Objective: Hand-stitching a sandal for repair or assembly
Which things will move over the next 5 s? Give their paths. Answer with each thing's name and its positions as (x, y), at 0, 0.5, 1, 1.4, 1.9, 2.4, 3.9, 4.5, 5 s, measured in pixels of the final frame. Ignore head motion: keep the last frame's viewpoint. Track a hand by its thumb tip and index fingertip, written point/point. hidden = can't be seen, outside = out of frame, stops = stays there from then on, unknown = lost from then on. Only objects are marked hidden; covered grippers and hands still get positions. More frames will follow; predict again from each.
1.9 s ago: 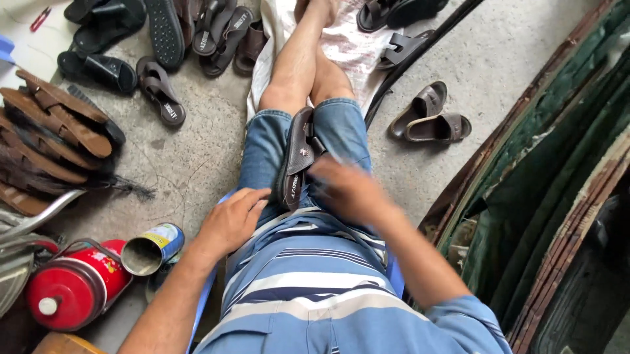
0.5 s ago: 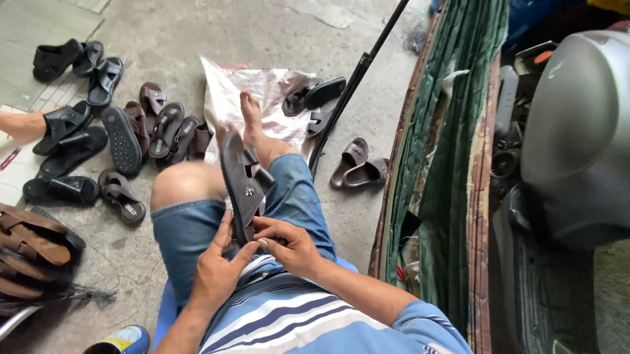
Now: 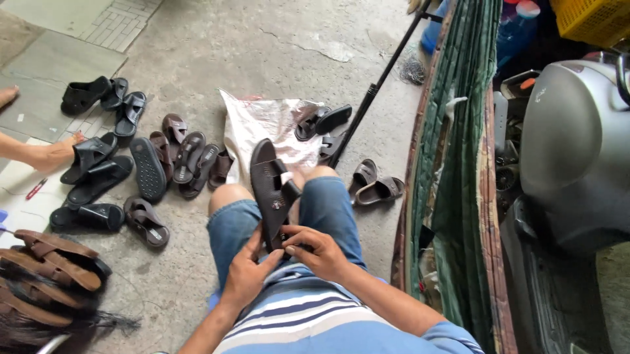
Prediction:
dark brown leather sandal with metal emblem: (272, 195) (288, 184) (269, 199) (268, 209) (275, 200) (270, 196) stops
left hand: (279, 254)/(262, 225) (273, 231)/(273, 206) (270, 233)/(259, 213) (258, 242)/(251, 227) (259, 243)/(258, 224) (275, 244)/(265, 218) (263, 242)/(256, 229) (280, 233)/(279, 224) (269, 244)/(271, 242)
right hand: (290, 250)/(286, 247) (284, 233)/(282, 233) (274, 234)/(273, 240) (292, 245)/(292, 250) (323, 224)/(307, 212) (290, 229)/(276, 229) (282, 235)/(271, 232) (307, 220)/(285, 214) (278, 234)/(284, 236)

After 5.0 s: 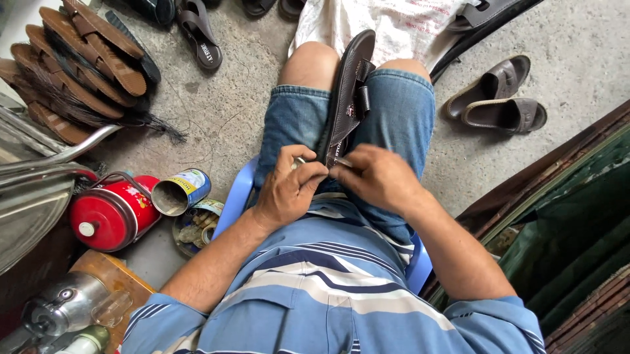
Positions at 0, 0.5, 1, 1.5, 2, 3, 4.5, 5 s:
stitching awl with metal needle: (345, 162) (350, 154) (355, 146) (352, 153) (344, 153) (328, 150) (340, 159) (346, 155)
left hand: (320, 171)/(323, 170) (307, 168)/(315, 157) (282, 184)/(297, 179) (289, 152)/(303, 144) (334, 181)/(326, 150) (288, 168)/(292, 162) (329, 161)/(329, 156) (321, 172)/(326, 167)

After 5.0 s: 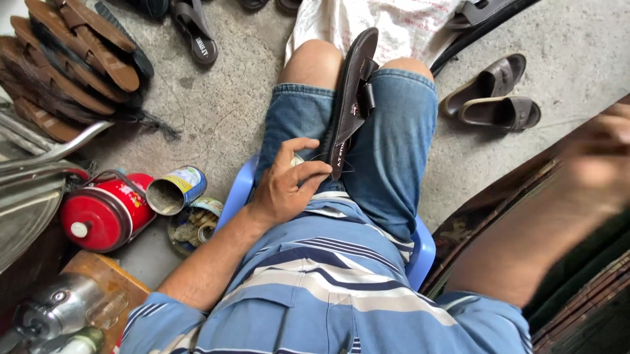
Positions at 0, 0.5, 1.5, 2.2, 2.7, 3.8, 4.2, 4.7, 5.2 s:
stitching awl with metal needle: (347, 156) (352, 152) (348, 148) (341, 148) (336, 149) hidden hidden (374, 136) (371, 143)
left hand: (322, 174)/(328, 169) (297, 177)/(305, 173) (310, 154)/(303, 132) (335, 177)/(333, 154) (295, 172)/(299, 167) (351, 168)/(356, 141) (350, 156)/(355, 145) (341, 151)/(343, 142) (331, 162)/(331, 159)
right hand: (607, 118)/(596, 131) (352, 155)/(351, 148) (359, 157)/(344, 142) (358, 158)/(344, 151) (351, 158)/(345, 152) (407, 163)/(381, 144) (405, 160)/(377, 142) (361, 144)/(361, 136) (353, 156)/(344, 156)

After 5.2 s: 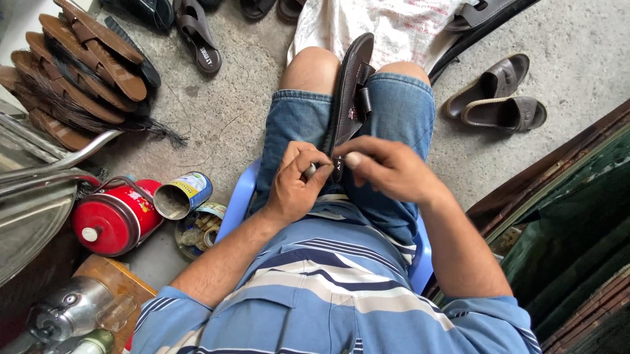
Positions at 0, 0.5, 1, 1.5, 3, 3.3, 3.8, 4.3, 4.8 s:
dark brown leather sandal with metal emblem: (351, 105) (351, 104) (350, 106) (351, 110) (349, 103) (347, 99) (346, 105) (337, 129) (349, 137)
stitching awl with metal needle: (369, 145) (367, 152) (366, 158) (358, 150) hidden hidden hidden hidden (331, 187)
left hand: (329, 164)/(329, 160) (326, 169)/(327, 167) (311, 167)/(319, 149) (319, 185)/(321, 139) (335, 174)/(329, 151) (331, 168)/(329, 149) (330, 178)/(327, 156) (315, 198)/(317, 184) (307, 204)/(310, 194)
right hand: (349, 157)/(341, 158) (415, 143)/(402, 142) (378, 163)/(367, 138) (350, 151)/(348, 146) (365, 159)/(339, 146) (361, 162)/(341, 145) (352, 168)/(341, 156) (338, 188)/(319, 178) (347, 196)/(334, 187)

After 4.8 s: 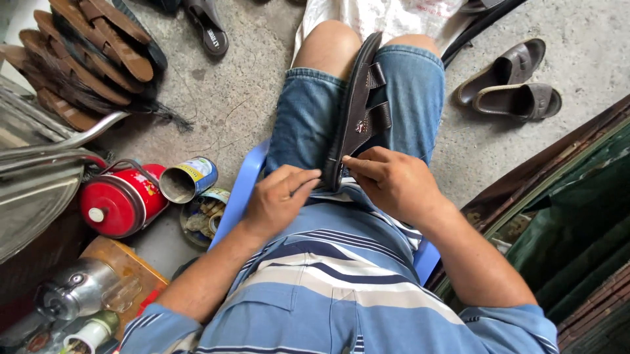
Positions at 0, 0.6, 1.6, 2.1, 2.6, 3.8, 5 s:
stitching awl with metal needle: (339, 162) (338, 157) (382, 177) (353, 164) hidden (360, 172) hidden
left hand: (314, 180)/(317, 170) (320, 159)/(319, 142) (349, 167)/(354, 159) (339, 176)/(341, 173) (327, 175)/(326, 155) (299, 142)/(308, 137) (337, 179)/(336, 156)
right hand: (355, 171)/(342, 161) (354, 170)/(345, 159) (386, 187)/(371, 150) (352, 170)/(358, 164) (605, 126)/(587, 136) (358, 172)/(354, 161) (364, 163)/(344, 151)

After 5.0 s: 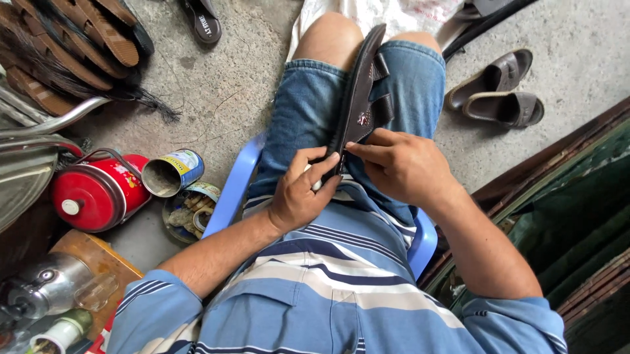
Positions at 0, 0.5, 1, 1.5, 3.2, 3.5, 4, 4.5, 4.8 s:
stitching awl with metal needle: hidden (340, 147) (341, 149) hidden hidden (367, 156) (378, 144) (367, 147) (360, 148)
left hand: (337, 177)/(339, 153) (306, 163)/(311, 149) (325, 150)/(328, 137) (328, 156)/(352, 145) (334, 171)/(337, 166) (313, 157)/(319, 145) (328, 177)/(336, 136) (290, 132)/(309, 127) (335, 158)/(329, 132)
right hand: (367, 161)/(347, 148) (359, 155)/(348, 146) (357, 161)/(348, 149) (405, 170)/(381, 140) outside/(613, 139) (369, 160)/(366, 145) (359, 143)/(359, 139) (370, 172)/(371, 147) (377, 154)/(359, 141)

